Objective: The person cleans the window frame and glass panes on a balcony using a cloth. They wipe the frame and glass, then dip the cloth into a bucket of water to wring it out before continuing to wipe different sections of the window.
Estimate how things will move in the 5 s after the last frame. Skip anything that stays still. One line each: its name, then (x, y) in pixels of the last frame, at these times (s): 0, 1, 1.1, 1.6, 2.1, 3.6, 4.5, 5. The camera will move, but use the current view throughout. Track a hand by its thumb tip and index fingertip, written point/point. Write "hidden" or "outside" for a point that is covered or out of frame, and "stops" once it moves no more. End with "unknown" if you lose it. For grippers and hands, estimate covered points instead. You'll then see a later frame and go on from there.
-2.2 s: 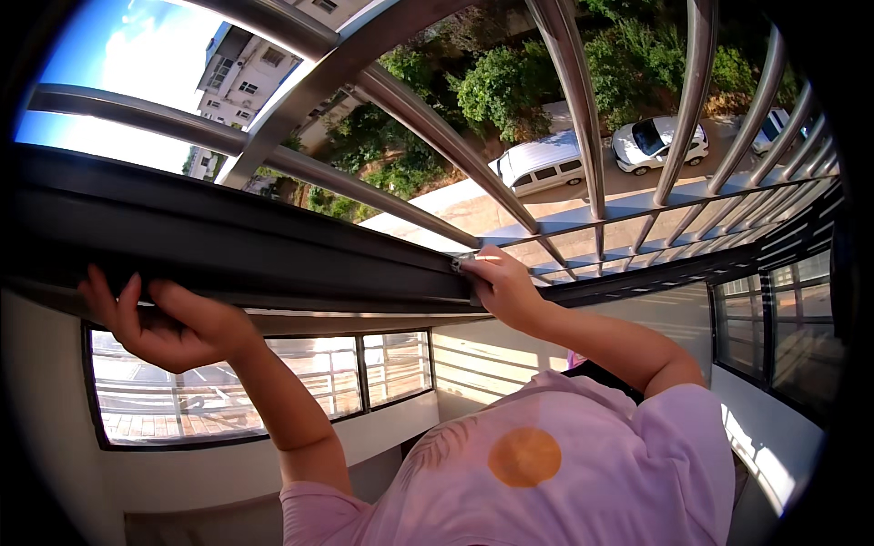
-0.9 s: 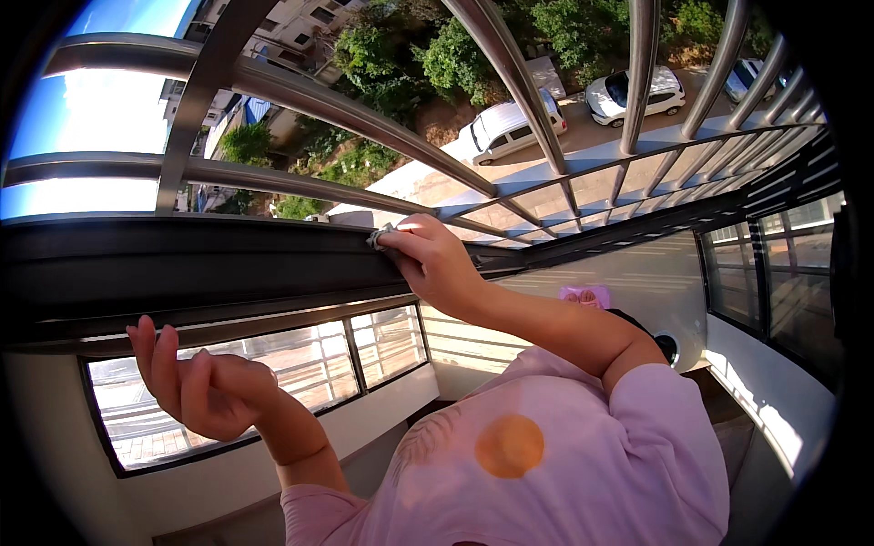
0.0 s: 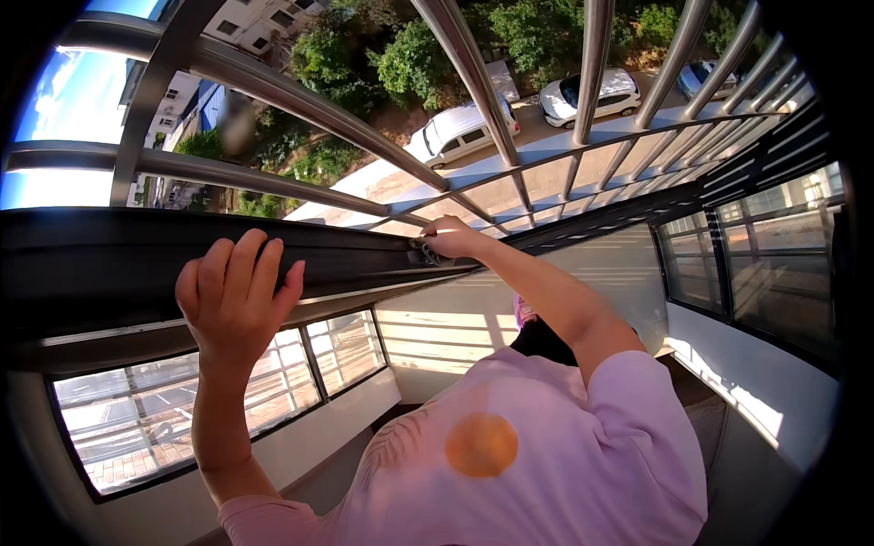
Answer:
gray cleaning cloth: (427, 247) (425, 248) (429, 250) (524, 238) (482, 260) (423, 239) (476, 253) (472, 251)
left hand: (286, 261)/(271, 247) (363, 302)/(367, 300) (358, 294)/(363, 291) (374, 303)/(379, 300) (413, 295)/(422, 290) (440, 363)/(442, 360) (463, 360)/(465, 357) (469, 365)/(470, 360)
right hand: (423, 243)/(422, 242) (429, 249)/(422, 245) (428, 244)/(423, 241) (519, 227)/(513, 223) (478, 255)/(474, 251) (421, 245)/(421, 237) (475, 251)/(477, 245) (470, 255)/(469, 250)

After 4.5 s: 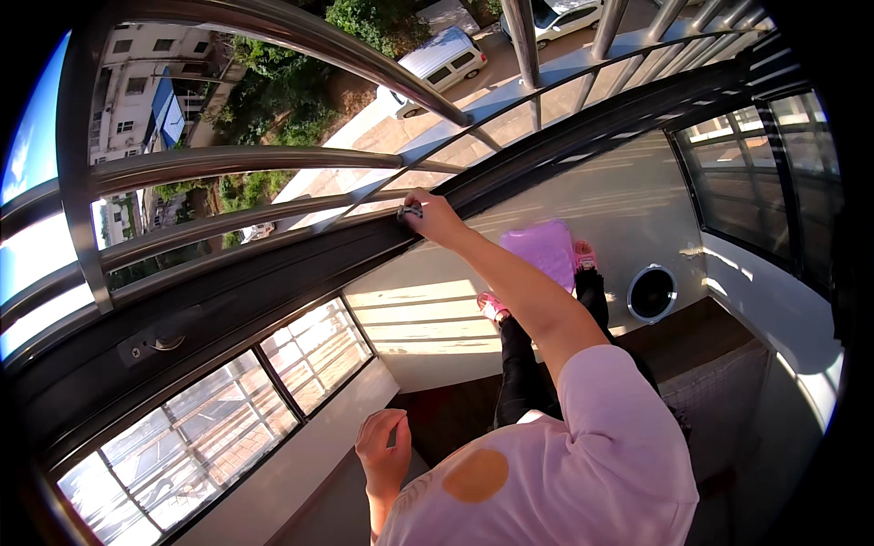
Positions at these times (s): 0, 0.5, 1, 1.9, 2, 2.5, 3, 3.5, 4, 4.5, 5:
gray cleaning cloth: (408, 214) (401, 212) (413, 238) (254, 302) (261, 321) (320, 319) (228, 289) (190, 314) (179, 348) hidden (110, 373)
left hand: (398, 414)/(399, 411) (413, 416)/(412, 412) (416, 418)/(414, 414) (424, 433)/(421, 430) (420, 432)/(417, 429) (405, 435)/(403, 432) (411, 444)/(406, 442) stops
right hand: (406, 211)/(408, 200) (398, 220)/(397, 212) (417, 235)/(418, 223) (270, 320)/(242, 299) (265, 321)/(243, 299) (294, 305)/(292, 282) (221, 296)/(213, 283) (202, 302)/(176, 304) (208, 339)/(174, 361) unknown

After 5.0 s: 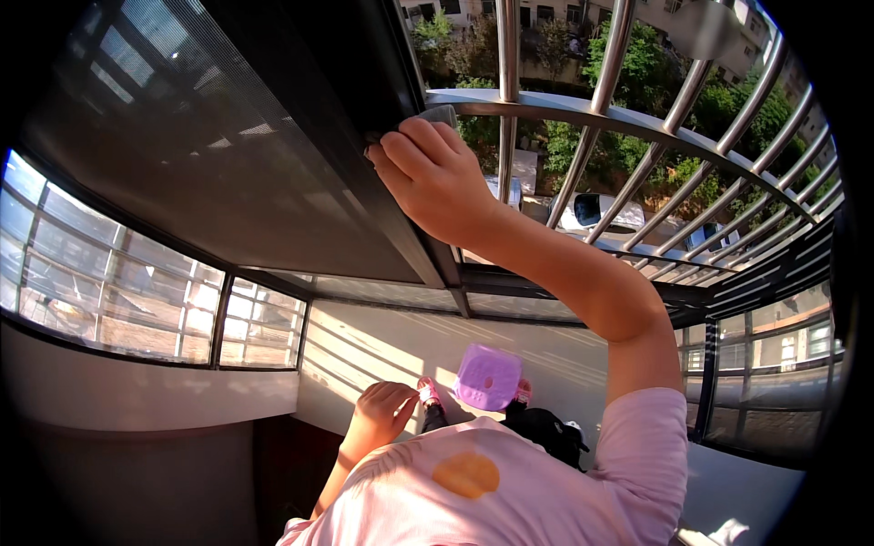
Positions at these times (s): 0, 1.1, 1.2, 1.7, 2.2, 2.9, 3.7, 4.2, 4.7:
gray cleaning cloth: (374, 141) (445, 292) (446, 298) (454, 295) (451, 261) (457, 149) (460, 207) (431, 202) (445, 227)
left hand: (413, 401)/(412, 396) (392, 406)/(391, 403) (389, 408)/(388, 406) (388, 414)/(387, 411) (397, 407)/(396, 404) (407, 407)/(406, 402) (403, 411)/(402, 407) (403, 411)/(402, 407) (415, 411)/(414, 408)
right hand: (390, 172)/(379, 155) (447, 293)/(447, 283) (449, 296)/(448, 289) (460, 291)/(462, 289) (459, 253)/(460, 246) (454, 150)/(448, 134) (459, 190)/(466, 174) (436, 199)/(438, 178) (447, 223)/(448, 212)

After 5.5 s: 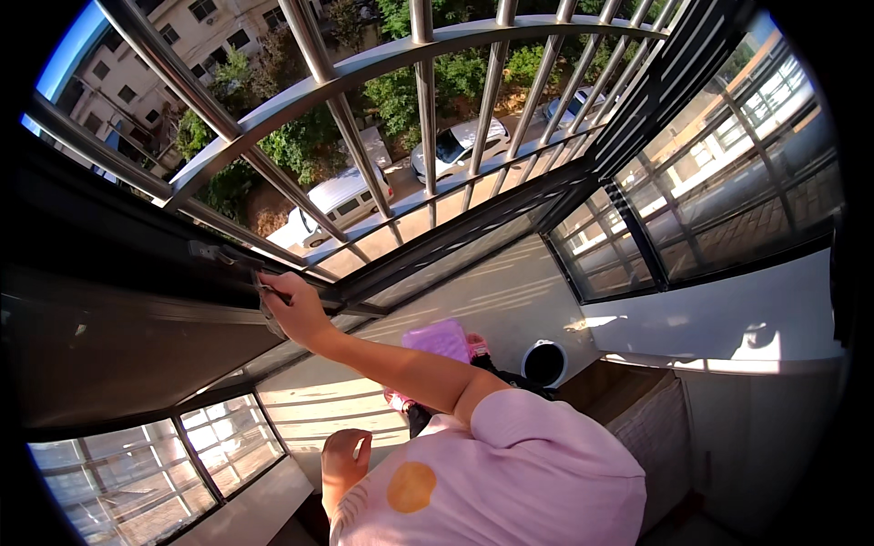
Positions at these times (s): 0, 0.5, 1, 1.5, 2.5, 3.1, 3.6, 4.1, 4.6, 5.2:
gray cleaning cloth: (269, 299) (257, 223) (259, 246) (267, 261) (179, 227) (181, 231) (125, 214) (175, 231) (219, 244) (364, 305)
left hand: (368, 439)/(368, 435) (365, 450)/(363, 446) (362, 438)/(359, 434) (368, 432)/(367, 428) (366, 433)/(365, 429) (369, 427)/(368, 424) (365, 426)/(363, 420) (345, 423)/(343, 420) (380, 452)/(378, 448) (380, 456)/(378, 452)
right hand: (265, 288)/(258, 276) (250, 230)/(244, 214) (260, 250)/(245, 241) (267, 259)/(262, 242) (195, 235)/(180, 225) (183, 234)/(176, 223) (129, 218)/(116, 204) unknown

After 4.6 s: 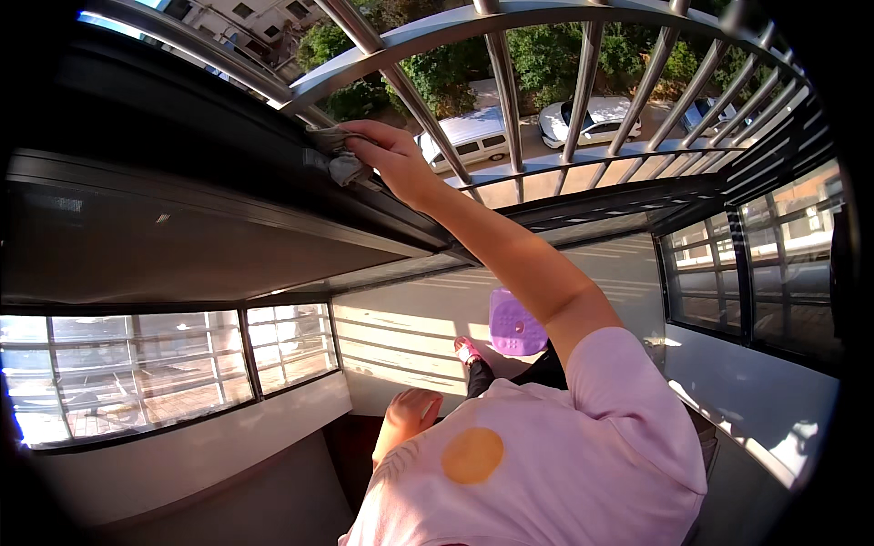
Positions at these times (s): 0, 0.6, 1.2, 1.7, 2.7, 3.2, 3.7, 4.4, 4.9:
gray cleaning cloth: (341, 156) (471, 253) (435, 230) (400, 210) (478, 294) (520, 309) (509, 271) (386, 189) (472, 193)
black-framed sliding glass window: (294, 153) (294, 153) (294, 153) (294, 153) (294, 153) (294, 153) (294, 153) (353, 183) (351, 142)
left hand: (436, 404)/(436, 399) (434, 407)/(434, 403) (431, 400)/(432, 395) (431, 399)/(433, 394) (303, 286)/(314, 274) (322, 187)/(318, 164) (319, 187)/(317, 155) (327, 185)/(328, 150) (304, 161)/(332, 127)
right hand: (343, 145)/(330, 132) (466, 242)/(469, 232) (437, 236)/(431, 222) (403, 225)/(398, 198) (477, 273)/(473, 278) (509, 291)/(509, 293) (492, 270)/(493, 268) (392, 196)/(388, 194) (440, 182)/(433, 174)

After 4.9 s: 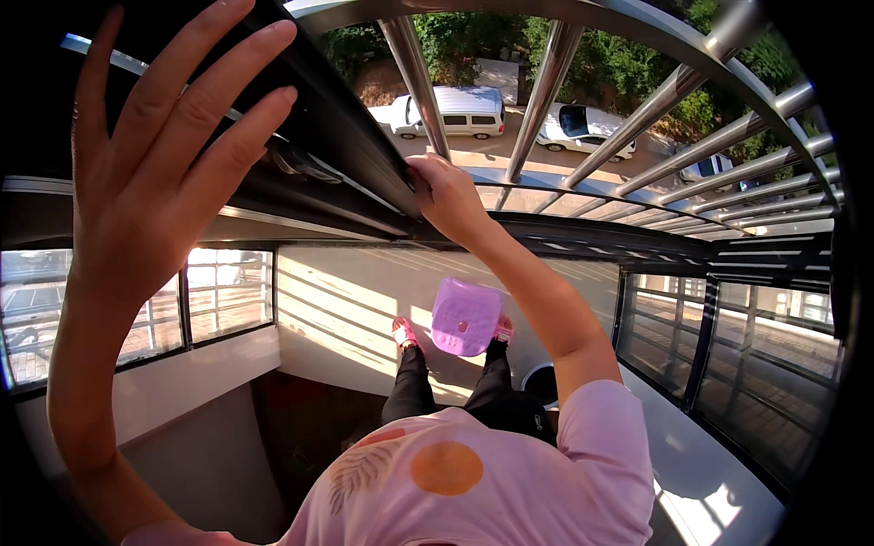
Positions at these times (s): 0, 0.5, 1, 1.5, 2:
gray cleaning cloth: (448, 198) (543, 233) (669, 213) hidden hidden
black-framed sliding glass window: (300, 123) (360, 118) hidden hidden hidden
left hand: (230, 142)/(271, 102) (332, 43)/outside (536, 12)/outside unknown
right hand: (414, 175)/(408, 164) (533, 203)/(535, 197) (683, 198)/(685, 172) unknown

